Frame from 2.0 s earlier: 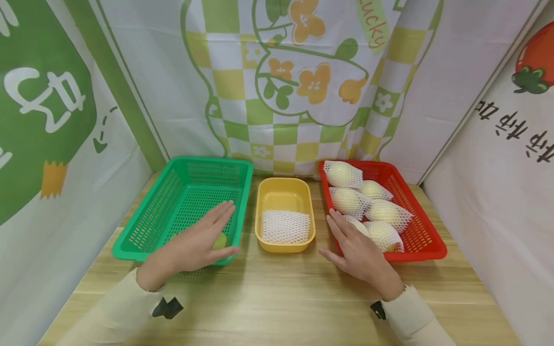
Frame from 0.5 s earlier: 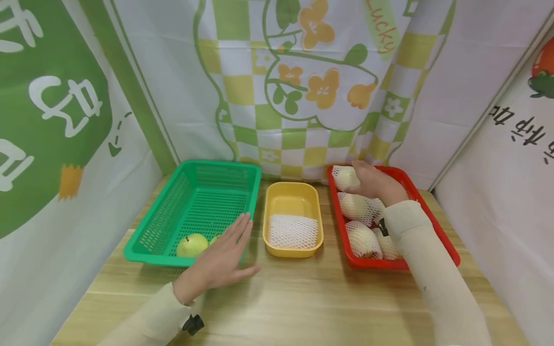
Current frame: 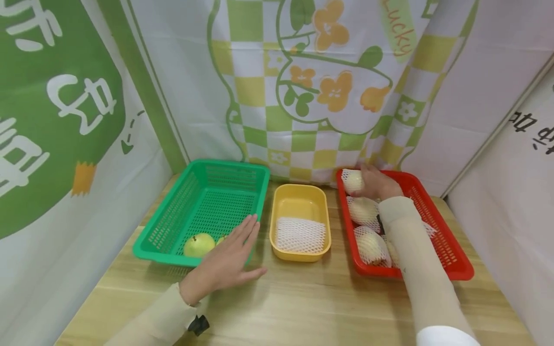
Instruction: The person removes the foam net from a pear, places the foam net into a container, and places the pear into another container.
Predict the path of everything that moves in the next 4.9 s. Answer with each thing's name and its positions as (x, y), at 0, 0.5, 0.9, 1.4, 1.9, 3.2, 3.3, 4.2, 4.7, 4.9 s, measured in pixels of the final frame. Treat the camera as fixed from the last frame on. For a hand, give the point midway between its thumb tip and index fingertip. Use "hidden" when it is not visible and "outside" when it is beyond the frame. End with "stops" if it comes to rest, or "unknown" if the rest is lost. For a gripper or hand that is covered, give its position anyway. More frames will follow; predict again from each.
yellow-green pear: (354, 182) (351, 182) (352, 180) (358, 175) (342, 197) (303, 288) stops
white foam net: (352, 181) (350, 180) (350, 179) (356, 173) (339, 197) (299, 288) (300, 288) (308, 285) stops
right hand: (344, 179) (344, 182) (347, 186) (352, 179) (337, 203) (295, 287) (295, 287) (305, 283) stops

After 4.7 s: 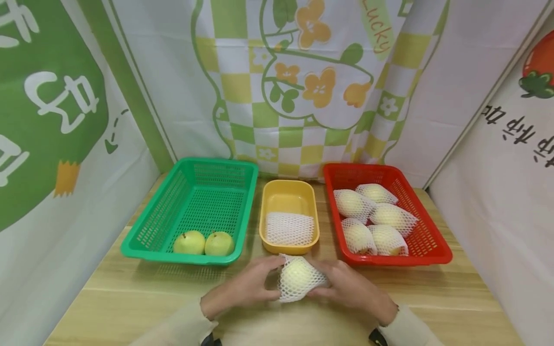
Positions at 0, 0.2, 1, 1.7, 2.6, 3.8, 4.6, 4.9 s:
yellow-green pear: (297, 275) (294, 277) (282, 284) (266, 286) stops
white foam net: (299, 278) (301, 279) (299, 282) (299, 287) (311, 245) (286, 227) (276, 229) (276, 229)
left hand: (280, 274) (284, 274) (278, 284) (265, 284) (259, 284) stops
right hand: (295, 275) (294, 274) (298, 283) (296, 282) (308, 243) (282, 218) (271, 234) (272, 229)

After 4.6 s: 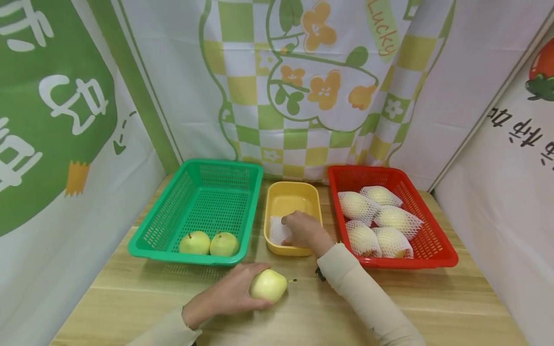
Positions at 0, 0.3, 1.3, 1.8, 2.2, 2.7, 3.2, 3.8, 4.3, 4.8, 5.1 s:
yellow-green pear: (269, 285) (270, 287) (267, 294) (244, 263) (190, 219) (175, 222) (177, 226) (182, 227) stops
white foam net: (280, 230) (281, 230) (293, 230) stops
left hand: (265, 282) (265, 282) (262, 292) (245, 260) (191, 218) (175, 221) (177, 225) (180, 226) (181, 224) (195, 211) (221, 221)
right hand: (276, 234) (277, 230) (328, 244) (327, 245) unknown

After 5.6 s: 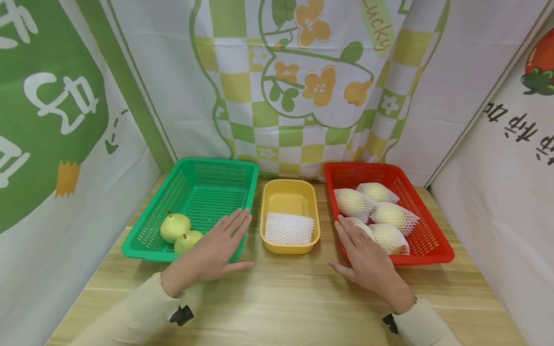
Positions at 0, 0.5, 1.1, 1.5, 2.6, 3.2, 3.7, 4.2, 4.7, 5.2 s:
yellow-green pear: (365, 231) (365, 231) (365, 231) (355, 234) (353, 221) (335, 222) (296, 265) (291, 279) stops
white foam net: (364, 228) (364, 228) (364, 228) (353, 231) (352, 220) (332, 220) (293, 264) (288, 277) stops
right hand: (324, 242) (324, 242) (346, 226) (341, 230) (345, 221) (323, 220) (287, 263) (281, 278) (286, 278) (281, 277)

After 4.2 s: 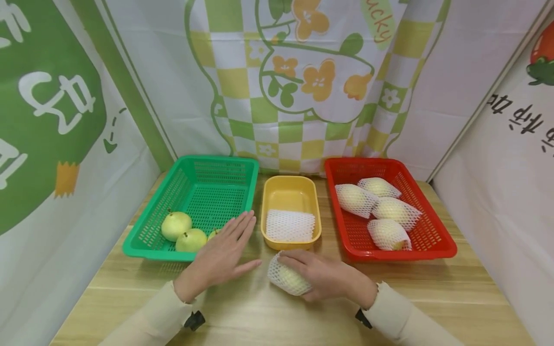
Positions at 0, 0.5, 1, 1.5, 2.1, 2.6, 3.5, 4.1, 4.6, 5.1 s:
yellow-green pear: (292, 277) (292, 278) (292, 278) (297, 281) (297, 281) (291, 281) (279, 282) (269, 282) stops
white foam net: (288, 275) (290, 277) (290, 278) (297, 282) (298, 282) (297, 282) (297, 286) (323, 278) (318, 259) (293, 225)
left hand: (251, 239) (260, 245) (260, 268) (273, 272) (286, 281) (279, 276) (276, 278) (266, 277) stops
right hand: (282, 275) (287, 275) (282, 274) (293, 278) (290, 278) (296, 282) (287, 284) (317, 271) (314, 250) (293, 216)

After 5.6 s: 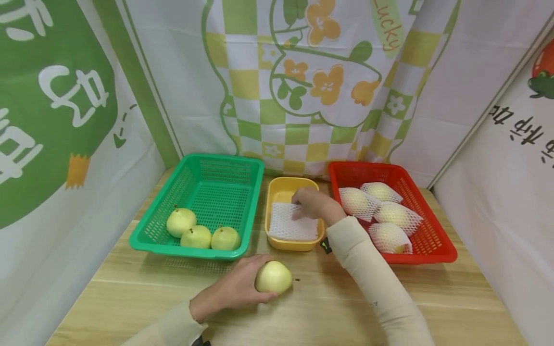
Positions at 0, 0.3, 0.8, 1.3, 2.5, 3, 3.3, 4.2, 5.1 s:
yellow-green pear: (274, 278) (274, 277) (274, 278) (274, 278) (280, 288) (277, 285) (258, 257) (233, 213) (234, 218)
left hand: (269, 274) (269, 274) (269, 274) (269, 274) (274, 282) (270, 282) (259, 255) (231, 211) (235, 206)
right hand: (289, 214) (283, 207) (278, 226) (277, 225) (327, 236) stops

